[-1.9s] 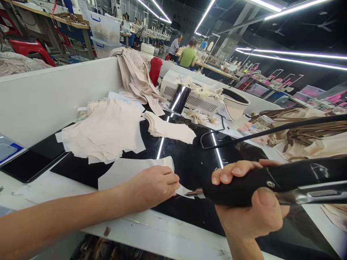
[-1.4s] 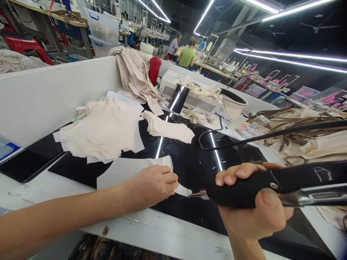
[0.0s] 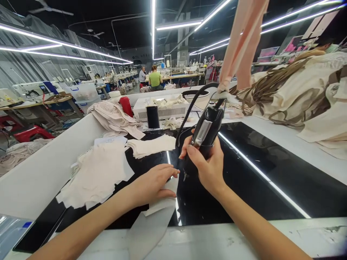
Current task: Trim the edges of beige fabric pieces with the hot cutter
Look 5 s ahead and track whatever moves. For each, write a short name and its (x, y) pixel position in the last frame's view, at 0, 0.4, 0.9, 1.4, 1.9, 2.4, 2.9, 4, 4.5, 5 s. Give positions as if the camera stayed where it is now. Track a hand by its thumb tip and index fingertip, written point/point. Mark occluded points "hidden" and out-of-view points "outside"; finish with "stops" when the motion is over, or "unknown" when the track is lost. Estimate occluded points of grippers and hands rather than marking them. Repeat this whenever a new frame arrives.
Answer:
black hot cutter: (205, 134) (195, 140) (185, 143) (191, 141) (193, 145) (193, 149) (192, 138) (206, 158) (194, 165) (177, 140)
beige fabric piece: (157, 213) (157, 212) (155, 215) (156, 214) (155, 216) (155, 216) (154, 227) (153, 208) (154, 211) (154, 211)
left hand: (174, 194)/(177, 180) (169, 197)/(170, 186) (170, 200)/(171, 187) (169, 201)/(170, 188) (170, 202)/(169, 188) (169, 201)/(174, 183) (165, 203)/(166, 203) (157, 185)/(167, 185) (156, 188)/(165, 186) (155, 188)/(163, 187)
right hand: (185, 144)/(194, 140) (179, 147)/(186, 144) (167, 152)/(175, 145) (173, 149)/(182, 140) (173, 155)/(181, 143) (173, 160)/(180, 148) (169, 154)/(181, 141) (185, 170)/(193, 152) (180, 168)/(191, 151) (162, 145)/(173, 134)

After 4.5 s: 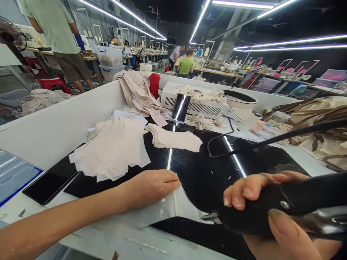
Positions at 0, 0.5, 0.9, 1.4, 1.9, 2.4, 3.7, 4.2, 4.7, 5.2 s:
black hot cutter: (293, 207) (250, 151) (245, 144) (251, 147) (246, 147) (257, 153) (270, 165) (322, 181) outside (334, 199)
beige fabric piece: (163, 207) (163, 208) (163, 206) (163, 206) (162, 206) (162, 206) (164, 205) (166, 206) (157, 193) (158, 193)
left hand: (170, 185)/(180, 186) (169, 184)/(178, 186) (169, 185)/(178, 186) (167, 184)/(178, 187) (166, 184)/(177, 187) (165, 184)/(176, 187) (173, 195)/(181, 198) (173, 195)/(180, 199) (180, 206)/(188, 211) (182, 210)/(190, 211)
right hand: (265, 202)/(274, 177) (218, 148)/(236, 139) (210, 143)/(226, 136) (212, 145)/(229, 138) (210, 145)/(228, 138) (218, 149)/(234, 143) (227, 162)/(244, 153) (252, 171)/(272, 161) (267, 194)/(291, 181) (262, 188)/(279, 173)

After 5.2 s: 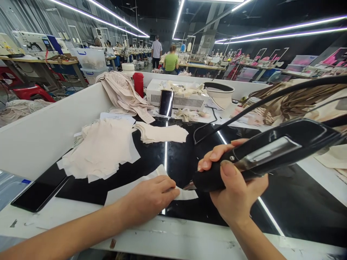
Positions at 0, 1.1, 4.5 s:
black hot cutter: (263, 156) (235, 146) (288, 136)
beige fabric piece: (149, 185) (148, 186) (154, 137)
left hand: (172, 195)/(179, 195) (170, 193)/(176, 194) (141, 113)/(136, 128)
right hand: (219, 158)/(234, 146) (196, 148)/(211, 139) (163, 134)/(164, 137)

